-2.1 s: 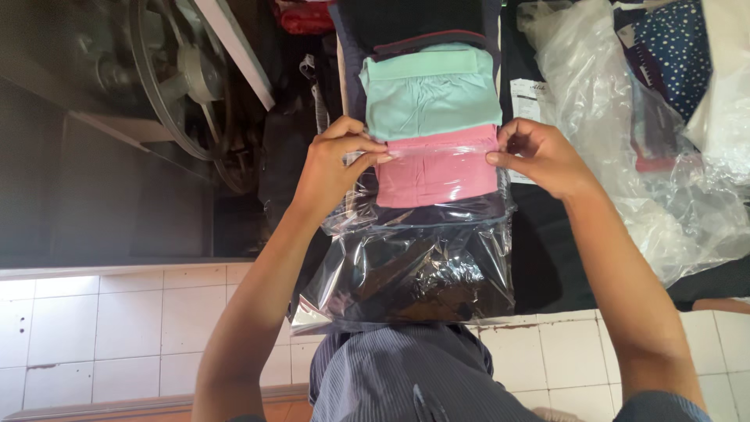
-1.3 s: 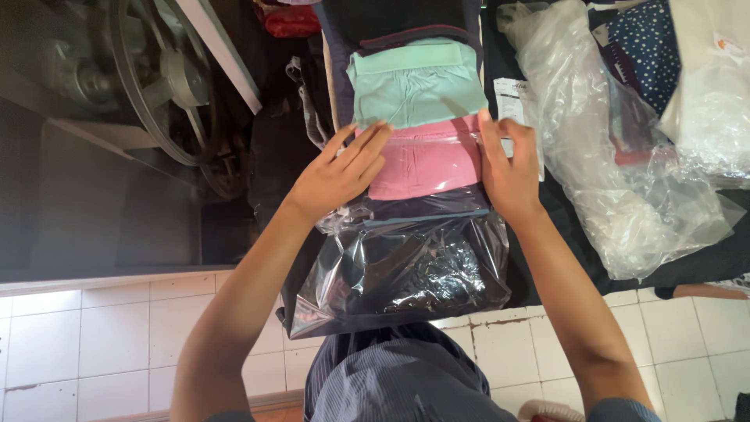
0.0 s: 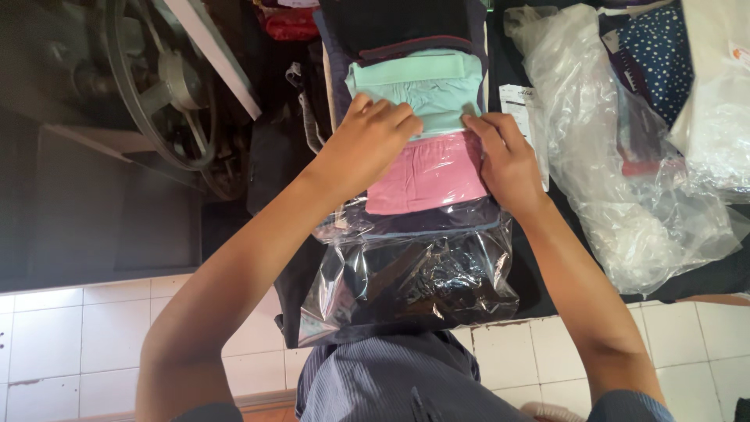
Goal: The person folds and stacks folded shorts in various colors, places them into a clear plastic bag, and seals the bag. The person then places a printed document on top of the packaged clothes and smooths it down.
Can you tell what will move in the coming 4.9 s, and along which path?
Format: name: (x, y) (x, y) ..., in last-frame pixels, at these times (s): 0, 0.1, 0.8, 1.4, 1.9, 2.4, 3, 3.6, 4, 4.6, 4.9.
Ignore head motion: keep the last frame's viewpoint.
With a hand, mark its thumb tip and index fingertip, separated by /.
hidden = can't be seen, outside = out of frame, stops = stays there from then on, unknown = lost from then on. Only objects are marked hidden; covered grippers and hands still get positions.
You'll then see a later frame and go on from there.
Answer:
clear plastic bag: (412, 237) (413, 236) (419, 231) (415, 234) (437, 230) (436, 230) (441, 229) (440, 228) (452, 230) (461, 232) (460, 230)
left hand: (387, 141)/(412, 131) (390, 136)/(413, 131) (394, 141)/(424, 129) (313, 132)/(300, 120) (352, 168)/(347, 156) (363, 166)/(367, 151) (378, 155)/(377, 149) (381, 167)/(372, 148) (377, 162)/(381, 139) (383, 160)/(392, 143) (382, 159)/(392, 144)
right hand: (485, 138)/(469, 118) (489, 134)/(470, 117) (486, 111)/(474, 109) (481, 118)/(494, 89) (379, 152)/(366, 144) (374, 165)/(387, 160) (386, 146)/(388, 135) (376, 153)/(368, 145) (399, 155)/(398, 146) (396, 164)/(411, 163) (390, 136)/(401, 126)

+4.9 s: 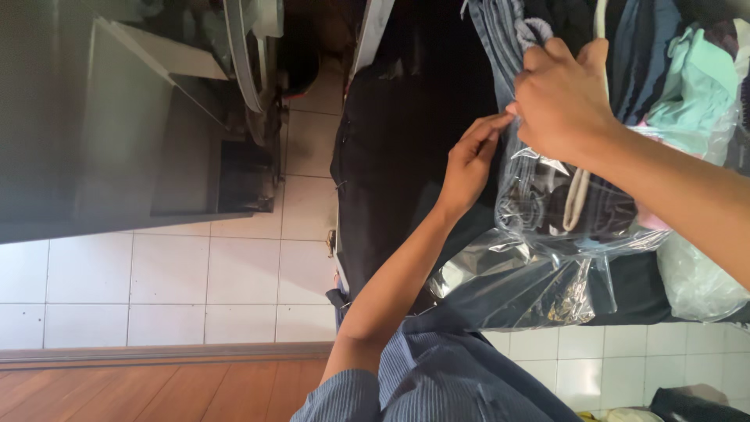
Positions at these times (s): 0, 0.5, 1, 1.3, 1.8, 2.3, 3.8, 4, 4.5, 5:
clear plastic bag: (570, 227) (529, 226) (532, 230) (532, 236) (531, 242) (549, 227) (522, 220) (528, 222) (531, 234) (528, 235)
left hand: (495, 133)/(512, 119) (466, 121)/(462, 117) (486, 134)/(482, 120) (487, 139)/(491, 129) (484, 119)/(475, 109) (525, 112)/(525, 100) (523, 97)/(526, 95) (528, 93)/(518, 95) (526, 98)/(520, 90) (611, 148)/(628, 146)
right hand: (517, 110)/(534, 101) (461, 92)/(466, 77) (517, 135)/(518, 133) (531, 133)/(522, 124) (524, 127)/(522, 114) (647, 132)/(650, 120) (549, 101)/(539, 99) (549, 99)/(552, 82) (557, 103)/(567, 95) (601, 168)/(603, 161)

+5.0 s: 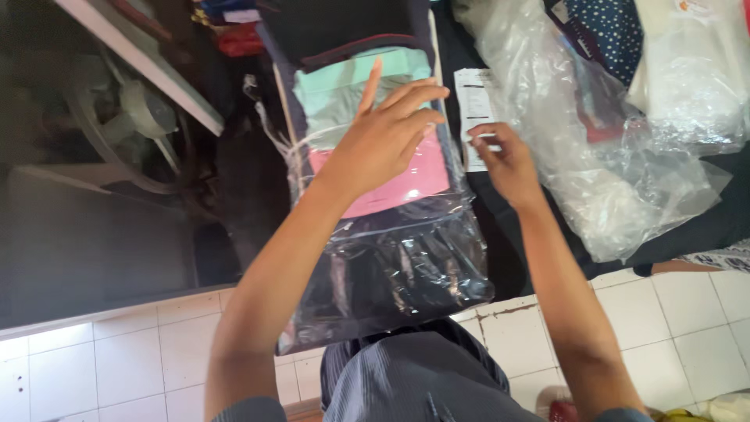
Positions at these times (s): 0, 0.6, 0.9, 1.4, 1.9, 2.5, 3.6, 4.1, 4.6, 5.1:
left hand: (423, 133)/(434, 126) (445, 153)/(442, 144) (447, 143)/(437, 143) (460, 124)/(459, 94) (442, 102)/(451, 100) (424, 114)/(424, 114) (438, 116)/(450, 90) (447, 112)/(442, 108) (438, 103)/(434, 105) (447, 114)/(448, 77)
right hand: (472, 141)/(470, 135) (449, 164)/(448, 162) (449, 169)/(450, 164) (453, 133)/(457, 125) (456, 123)/(457, 113) (446, 146)/(447, 139) (446, 115)/(443, 103) (453, 131)/(449, 124) (449, 135)/(451, 131) (443, 107)/(444, 98)

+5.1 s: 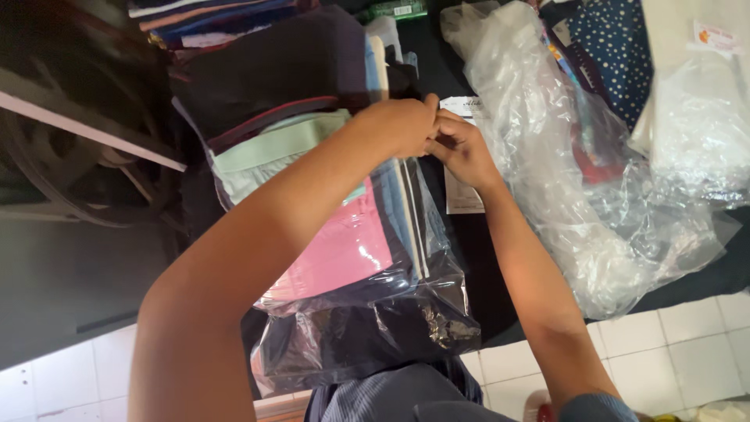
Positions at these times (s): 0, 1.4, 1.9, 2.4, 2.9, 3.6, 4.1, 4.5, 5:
clear plastic bag: (357, 275) (364, 273) (363, 270) (356, 270) (358, 274) (361, 287) (371, 286) (378, 273) (385, 272)
left hand: (426, 150)/(428, 106) (381, 154)/(365, 150) (385, 137)/(373, 135) (302, 147)/(296, 137) (279, 203)/(268, 196) (293, 186)/(291, 188) (298, 189)/(293, 189) (284, 201)/(287, 189) (294, 200)/(298, 182)
right hand: (422, 141)/(422, 132) (411, 140)/(414, 136) (412, 136)/(419, 134) (413, 132)/(421, 124) (395, 130)/(389, 125) (346, 190)/(347, 179) (354, 161)/(355, 159) (297, 196)/(286, 192) (300, 197)/(309, 191)

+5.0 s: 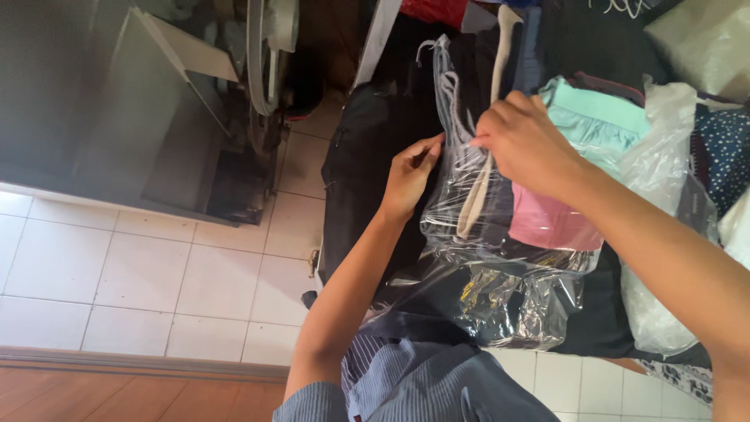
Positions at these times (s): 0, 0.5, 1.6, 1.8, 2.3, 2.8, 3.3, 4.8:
clear plastic bag: (506, 240) (514, 245) (516, 245) (517, 246) (492, 240) (494, 226) (506, 227) (512, 220)
left hand: (440, 145)/(447, 133) (462, 147)/(461, 140) (461, 113)/(461, 108) (463, 106)/(463, 103) (432, 113)/(431, 109) (468, 117)/(472, 104) (492, 119)/(482, 108) (501, 85)/(517, 81)
right hand: (478, 141)/(491, 139) (481, 144)/(481, 127) (481, 117)/(484, 96) (496, 117)/(490, 90) (478, 114)/(485, 103) (483, 116)/(486, 116) (601, 140)/(610, 133) (616, 120)/(617, 117)

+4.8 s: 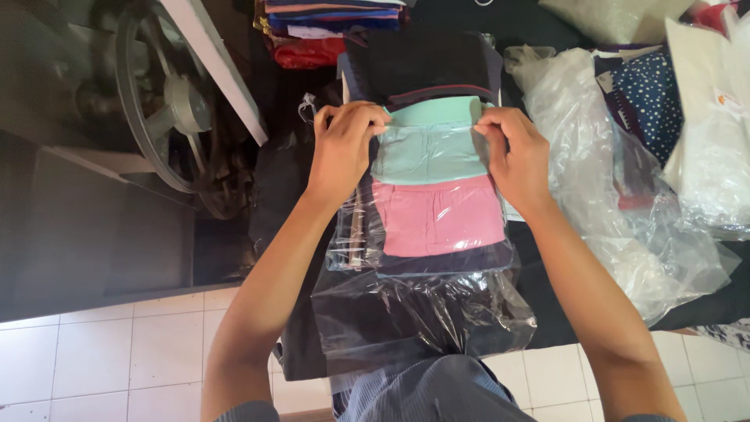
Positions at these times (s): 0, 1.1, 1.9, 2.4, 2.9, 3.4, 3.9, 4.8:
clear plastic bag: (424, 246) (427, 249) (423, 248) (424, 250) (425, 248) (426, 245) (424, 240) (460, 259)
left hand: (373, 128)/(381, 124) (392, 140)/(402, 130) (385, 123)/(396, 120) (402, 121)/(400, 116) (400, 123)/(397, 121) (396, 122)/(396, 122) (308, 143)/(306, 139) (390, 175)/(392, 163)
right hand: (490, 126)/(487, 124) (472, 139)/(480, 135) (484, 126)/(486, 115) (482, 155)/(482, 140) (476, 153)/(477, 140) (485, 124)/(492, 119) (498, 107)/(507, 105) (387, 180)/(395, 162)

